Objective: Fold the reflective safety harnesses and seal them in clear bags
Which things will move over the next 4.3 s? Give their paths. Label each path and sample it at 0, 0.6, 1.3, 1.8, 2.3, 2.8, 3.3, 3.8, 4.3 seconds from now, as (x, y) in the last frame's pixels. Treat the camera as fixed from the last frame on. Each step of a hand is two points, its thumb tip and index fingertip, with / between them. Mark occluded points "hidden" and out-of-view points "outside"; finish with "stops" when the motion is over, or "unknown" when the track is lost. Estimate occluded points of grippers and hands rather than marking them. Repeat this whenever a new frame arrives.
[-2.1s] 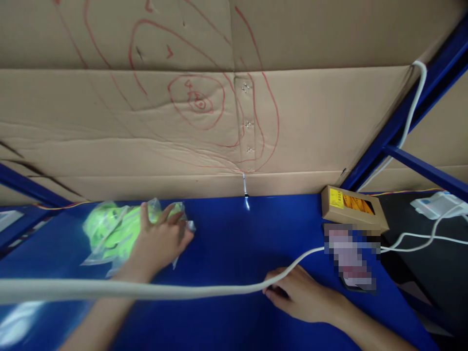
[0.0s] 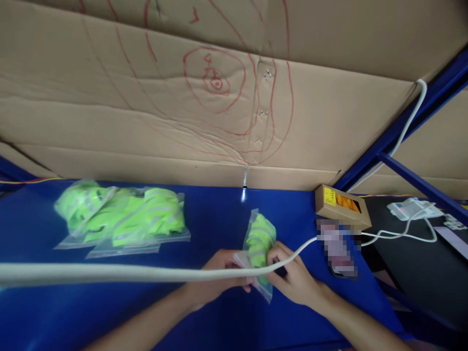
neon reflective harness: (260, 244) (253, 232) (255, 234) (255, 236) (253, 232) (244, 236) (255, 234) stops
clear zip bag: (258, 252) (251, 237) (254, 238) (255, 239) (254, 236) (245, 239) (261, 232) stops
left hand: (256, 272)/(254, 274) (254, 267)/(246, 271) (255, 272)/(248, 280) (257, 279)/(253, 286) (248, 258)/(238, 271) (255, 285)/(262, 285) (230, 230)/(223, 208) (233, 233)/(234, 229) (233, 232)/(228, 240)
right hand: (265, 267)/(269, 267) (256, 262)/(258, 267) (258, 274)/(257, 276) (271, 261)/(269, 263) (267, 263)/(261, 261) (267, 260)/(262, 244) (273, 243)/(281, 242) (265, 259)/(267, 227) (275, 247)/(277, 230)

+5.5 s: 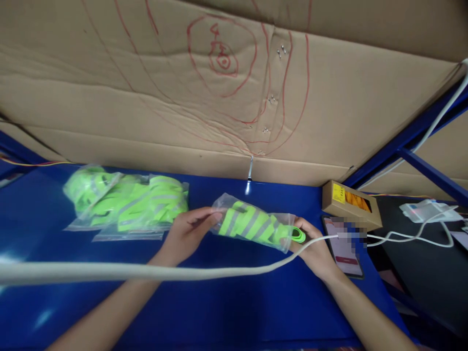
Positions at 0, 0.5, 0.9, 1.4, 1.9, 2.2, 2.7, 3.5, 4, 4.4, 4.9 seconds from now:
neon reflective harness: (257, 227) (257, 231) (282, 217) (275, 221) (266, 237) (259, 225) (255, 237) (245, 255) (252, 259) (274, 229) (284, 217)
clear zip bag: (254, 224) (250, 226) (150, 178) (143, 182) stops
left hand: (222, 216)/(226, 212) (223, 216)/(228, 213) (131, 171)/(131, 172) (107, 183)/(104, 203) (255, 253)/(260, 218) (236, 216)/(236, 219) (238, 225)/(240, 207) (248, 221)/(245, 216) (261, 252)/(259, 219) (207, 208)/(208, 192) (170, 227)/(173, 225)
right hand: (278, 241)/(289, 238) (271, 248)/(274, 237) (288, 222)/(292, 219) (291, 215)/(283, 216) (290, 224)/(282, 225) (306, 213)/(305, 209) (295, 229)/(284, 226) (277, 250)/(267, 226) (267, 257)/(272, 218) (289, 221)/(302, 203) (270, 234)/(269, 219)

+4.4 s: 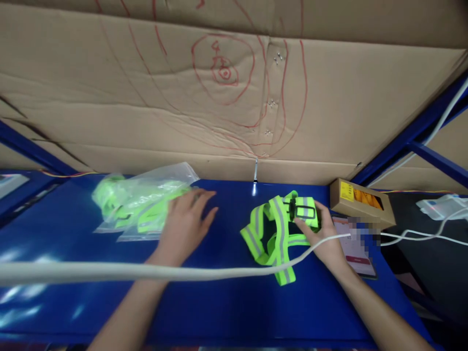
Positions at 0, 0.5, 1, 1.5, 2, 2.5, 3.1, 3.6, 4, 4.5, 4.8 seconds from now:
neon reflective harness: (282, 229) (291, 218) (299, 223) stops
neon reflective harness: (159, 210) (172, 214) (219, 215) (226, 215) (230, 222) (231, 221) (232, 219) (222, 225) (235, 224) (239, 224) (240, 224)
clear zip bag: (155, 215) (168, 218) (222, 217) (227, 217) (230, 229) (231, 229) (233, 223) (227, 229) (237, 228) stops
left hand: (216, 209)/(217, 195) (183, 228)/(185, 226) (229, 234)/(226, 239) (240, 237)/(243, 237) (236, 228)/(234, 235) (240, 248)/(234, 252) (235, 223)/(231, 226) (243, 239)/(244, 237) (224, 207)/(223, 204) (219, 205)/(221, 205) (217, 203)/(217, 203)
right hand: (296, 220)/(309, 202) (277, 234)/(276, 219) (234, 237)/(233, 249) (244, 233)/(246, 240) (244, 242)/(251, 251) (245, 247)/(244, 258) (246, 243)/(247, 247) (243, 235)/(246, 238) (245, 238)/(250, 243) (246, 232)/(250, 221) (248, 233)/(260, 240)

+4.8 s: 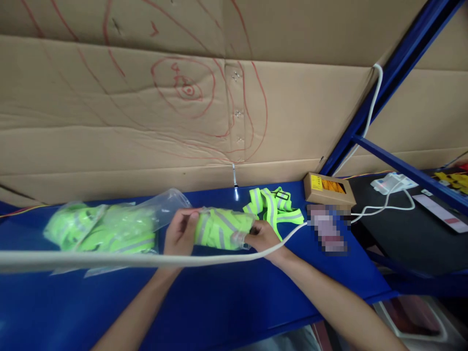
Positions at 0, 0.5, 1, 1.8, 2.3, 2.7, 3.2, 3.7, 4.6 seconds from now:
neon reflective harness: (223, 229) (259, 192) (275, 182) stops
clear zip bag: (222, 230) (184, 205) (204, 200) (192, 208) (154, 211) stops
neon reflective harness: (121, 235) (121, 235) (121, 235) (108, 241) (48, 340) (208, 281) (212, 275) (207, 261) (205, 257)
clear zip bag: (121, 240) (121, 240) (121, 240) (103, 247) outside (211, 287) (216, 278) (210, 262) (208, 259)
left hand: (198, 213)/(198, 214) (157, 204)/(154, 208) (187, 206)/(169, 200) (104, 276)/(104, 271) outside (223, 281)/(216, 290) (242, 272)/(247, 273) (234, 268)/(238, 271) (229, 264)/(231, 272)
right hand: (232, 236)/(246, 241) (281, 187)/(284, 196) (290, 184)/(299, 177) (190, 229)/(188, 207) (153, 227)/(144, 209) (217, 265)/(230, 270) (240, 253)/(247, 254) (240, 258)/(243, 268) (239, 261)/(244, 267)

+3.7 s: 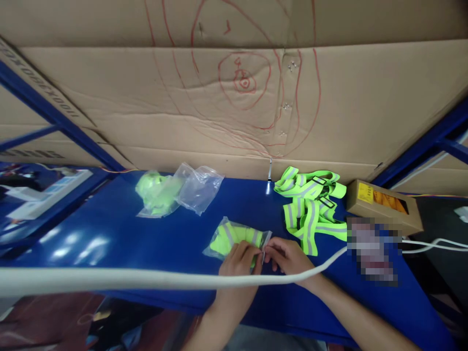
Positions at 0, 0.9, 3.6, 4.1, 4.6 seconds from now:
neon reflective harness: (235, 240) (234, 236) (264, 248) (268, 207) (268, 207)
clear zip bag: (238, 242) (237, 238) hidden (254, 247) (205, 215)
right hand: (264, 248)/(265, 258) (263, 250)/(267, 257) (279, 261)/(292, 249) (281, 257)/(286, 229) (272, 278)/(269, 261)

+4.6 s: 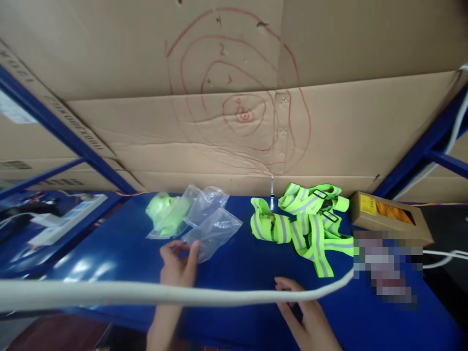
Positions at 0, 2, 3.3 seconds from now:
clear zip bag: (208, 206) (214, 212) (215, 212)
clear zip bag: (212, 234) (240, 297) hidden
bagged neon reflective harness: (166, 213) (182, 264) (232, 274)
left hand: (199, 243)/(182, 245) (156, 293)/(140, 273) (224, 304)/(230, 279)
right hand: (281, 301)/(277, 281) (232, 215)/(232, 202) (250, 290)/(258, 287)

